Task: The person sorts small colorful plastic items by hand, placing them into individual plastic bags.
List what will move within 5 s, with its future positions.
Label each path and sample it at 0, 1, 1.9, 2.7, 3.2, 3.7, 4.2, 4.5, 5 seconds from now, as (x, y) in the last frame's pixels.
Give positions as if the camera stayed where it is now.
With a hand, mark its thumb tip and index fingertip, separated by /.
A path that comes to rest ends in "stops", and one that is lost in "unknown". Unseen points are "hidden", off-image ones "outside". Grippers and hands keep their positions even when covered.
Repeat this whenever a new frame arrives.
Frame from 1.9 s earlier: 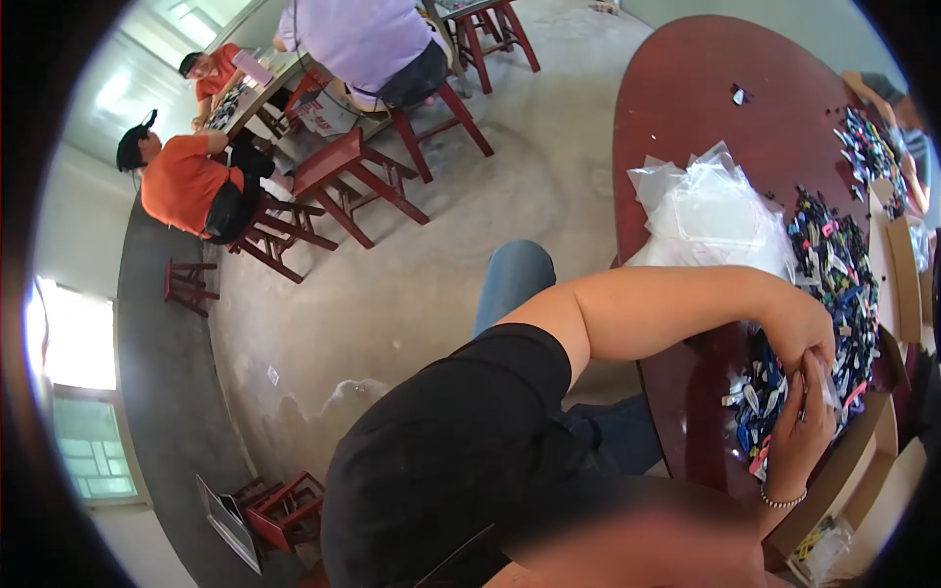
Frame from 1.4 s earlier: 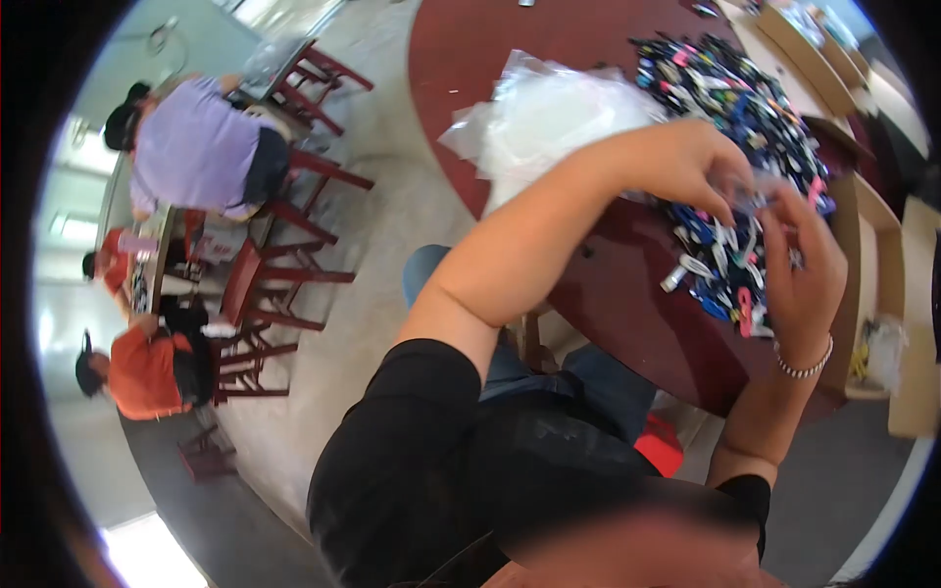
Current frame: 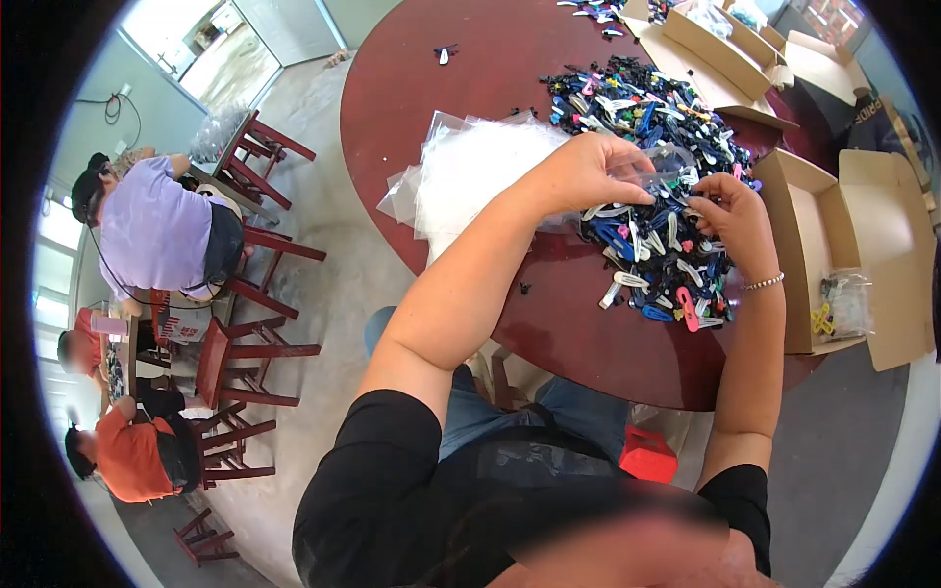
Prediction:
clear plastic bag: (665, 169) (671, 166) (649, 178) (651, 134) (652, 135) (655, 135) (668, 166) (674, 175) (667, 170)
small white hair clip: hidden hidden hidden hidden (715, 242) (728, 235) (784, 235) (749, 191) (654, 196)
left hand: (647, 204)/(649, 179) (651, 204)/(660, 181) (659, 224)/(665, 206) (653, 174)/(657, 171) (653, 173)/(656, 172) (654, 175)/(657, 173) (660, 217)/(669, 201) stops
right hand: (693, 202)/(694, 195) (748, 186)/(724, 173) (667, 181)/(656, 167) (715, 242)/(721, 232) (712, 254)/(724, 250) (723, 235)/(726, 236) (754, 213)/(750, 210) (710, 176)/(709, 157) (694, 165)/(694, 134)

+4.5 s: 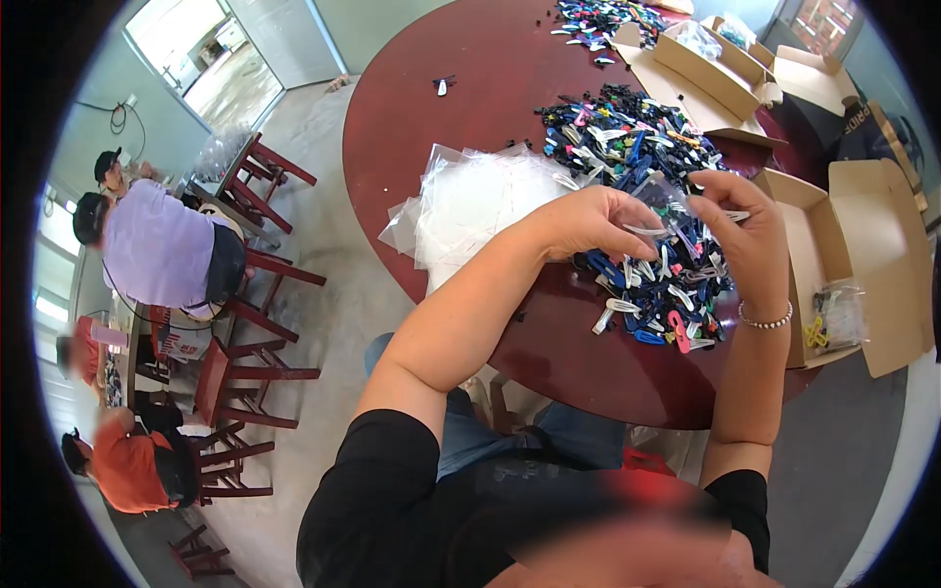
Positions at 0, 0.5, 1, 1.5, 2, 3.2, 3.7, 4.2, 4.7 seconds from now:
clear plastic bag: (660, 204) (657, 202) (712, 191) (835, 306) (831, 312) stops
clear plastic bag: hidden hidden hidden hidden hidden (661, 183) (667, 200) (670, 211) (674, 208)
small white hair clip: (732, 216) (642, 225) (713, 203) hidden hidden hidden hidden hidden hidden
left hand: (646, 254)/(661, 234) (650, 252)/(660, 231) (648, 246)/(662, 222) (656, 239)/(666, 224) (648, 217)/(655, 211) (642, 221)/(649, 213) (640, 225)/(643, 228) (642, 235)/(648, 226) (637, 234)/(649, 229)
right hand: (695, 204)/(694, 185) (679, 194)/(678, 164) (750, 213)/(751, 213) (839, 310)/(841, 315) (842, 304)/(853, 293) (687, 202)/(685, 203) (681, 213)/(690, 194) (646, 225)/(648, 216) (673, 222)/(672, 204)

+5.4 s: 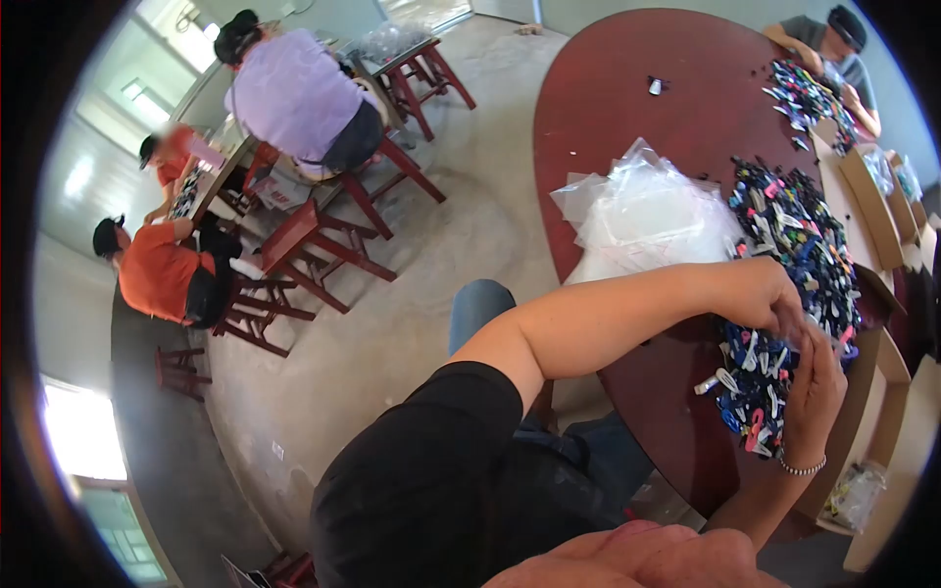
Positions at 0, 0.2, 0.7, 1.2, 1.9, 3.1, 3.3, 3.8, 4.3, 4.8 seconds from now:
clear plastic bag: (818, 332) (806, 328) (810, 344) (810, 329) (802, 313) (808, 316) (807, 310) (812, 309) (809, 298) (809, 248)
small brown hair clip: hidden hidden hidden hidden hidden (822, 352) (840, 339) (838, 306) (808, 292) (779, 280)
left hand: (774, 330)/(793, 332) (770, 328)/(789, 328) (757, 368)/(781, 355) (772, 350)/(795, 341) (777, 341)/(791, 326) (784, 342)/(793, 329) (785, 339)/(792, 325) (790, 343)/(793, 332) (788, 335)/(800, 329) (808, 258)/(814, 288)
right hand: (812, 341)/(807, 322) (820, 346)/(816, 328) (784, 357)/(787, 343) (821, 361)/(827, 349) (758, 417)/(770, 393) (832, 359)/(834, 344) (853, 349)/(855, 326) (840, 314)/(842, 291) (834, 302)/(835, 281) (821, 356)/(823, 345)

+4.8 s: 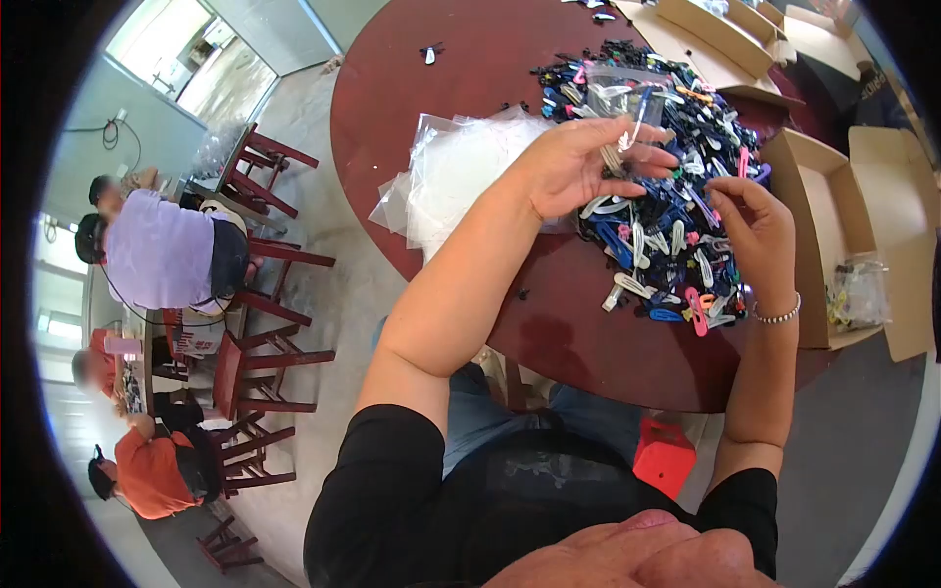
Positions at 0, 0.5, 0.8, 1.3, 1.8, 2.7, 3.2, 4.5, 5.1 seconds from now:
clear plastic bag: (625, 103) (602, 99) (609, 103) (617, 109) (620, 106) stops
small brown hair clip: (612, 156) (593, 147) (596, 151) hidden hidden hidden hidden hidden hidden
left hand: (626, 114)/(661, 137) (609, 111)/(629, 121) (618, 119)/(634, 126) (628, 128)/(639, 133) (630, 130)/(643, 137) (631, 134)/(643, 137) (630, 134)/(643, 136) (629, 130)/(644, 138) (630, 126)/(642, 141)
right hand: (718, 197)/(713, 185) (707, 233)/(707, 224) (744, 223)/(746, 216) (730, 241)/(728, 229) (653, 254)/(642, 239) (711, 227)/(717, 218) (736, 241)/(742, 232) (711, 202)/(714, 196) (708, 216)/(714, 207)

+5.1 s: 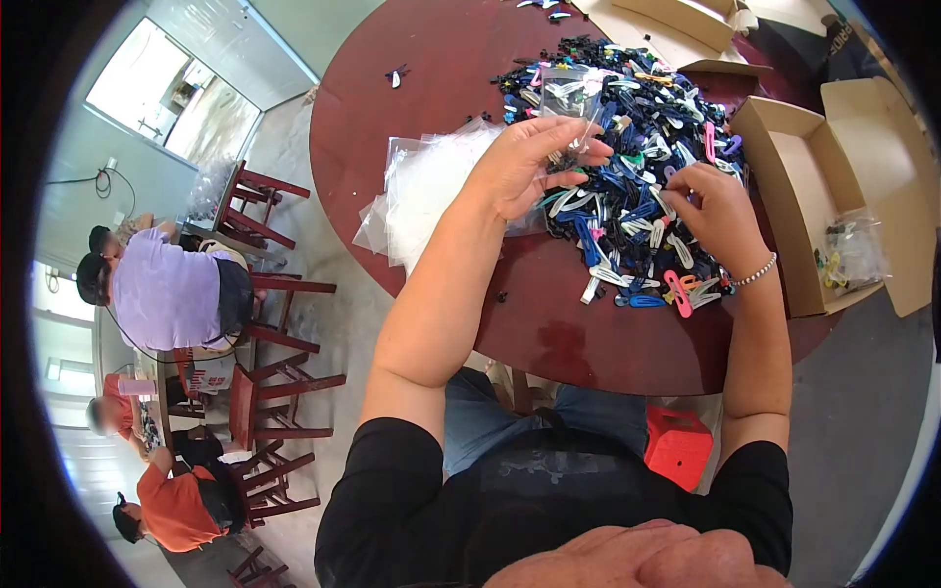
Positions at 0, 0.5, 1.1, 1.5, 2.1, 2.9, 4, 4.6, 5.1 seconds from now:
clear plastic bag: (569, 106) (571, 106) (606, 119) (654, 177) (752, 148) (849, 246) (852, 257) stops
clear plastic bag: hidden hidden hidden hidden hidden hidden (511, 199) (609, 131) (606, 135)
left hand: (576, 120)/(593, 132) (576, 123)/(594, 130) (602, 149)/(618, 151) (648, 213)/(661, 207) (629, 182)/(646, 184) (631, 186)/(644, 183) (518, 90)/(533, 102) (592, 152)/(604, 160) (594, 176)/(607, 170)
right hand: (674, 196)/(679, 186) (673, 196)/(672, 182) (707, 162)/(708, 150) (687, 173)/(693, 139) (775, 148)/(771, 142) (858, 259)/(879, 255) (556, 189)/(551, 183) (630, 129)/(642, 100) (611, 163)/(616, 159)

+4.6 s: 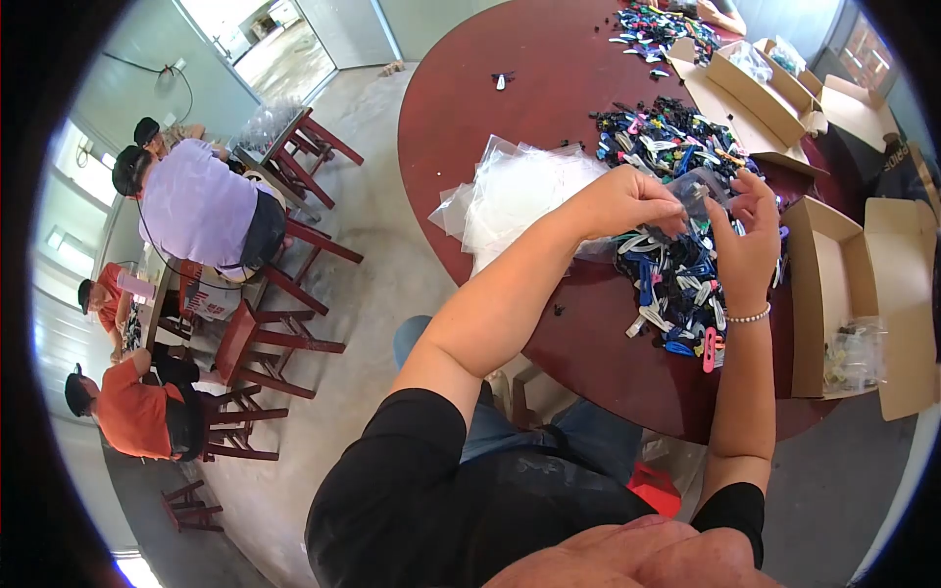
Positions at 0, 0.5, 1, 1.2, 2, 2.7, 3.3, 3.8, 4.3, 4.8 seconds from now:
clear plastic bag: (697, 196) (694, 198) (690, 219) (700, 226) (703, 261) (697, 227) (699, 220) (702, 233) (702, 224) (701, 235)
large pink hair clip: (764, 223) (764, 223) (764, 223) (764, 223) (764, 223) (765, 221) (777, 219) (707, 335) (746, 295) (702, 214)
large pink hair clip: (709, 350) (709, 350) (709, 350) (709, 350) (709, 350) (709, 350) (709, 350) (708, 356) (737, 324) (721, 202)
left hand: (679, 209)/(684, 218) (675, 229)/(685, 227) (663, 245)/(684, 230) (666, 253)/(687, 236) (657, 297)/(700, 279) (677, 265)/(687, 250) (679, 263)/(692, 247) (682, 269)/(692, 252) (685, 265)/(697, 253) (687, 268)/(701, 257)
right hand: (715, 199)/(729, 179) (691, 222)/(696, 220) (686, 229)/(684, 219) (689, 240)/(683, 230) (667, 296)/(664, 270) (758, 230)/(770, 223) (777, 232)/(776, 227) (711, 345)/(719, 343) (744, 299)/(746, 289) (723, 214)/(723, 201)

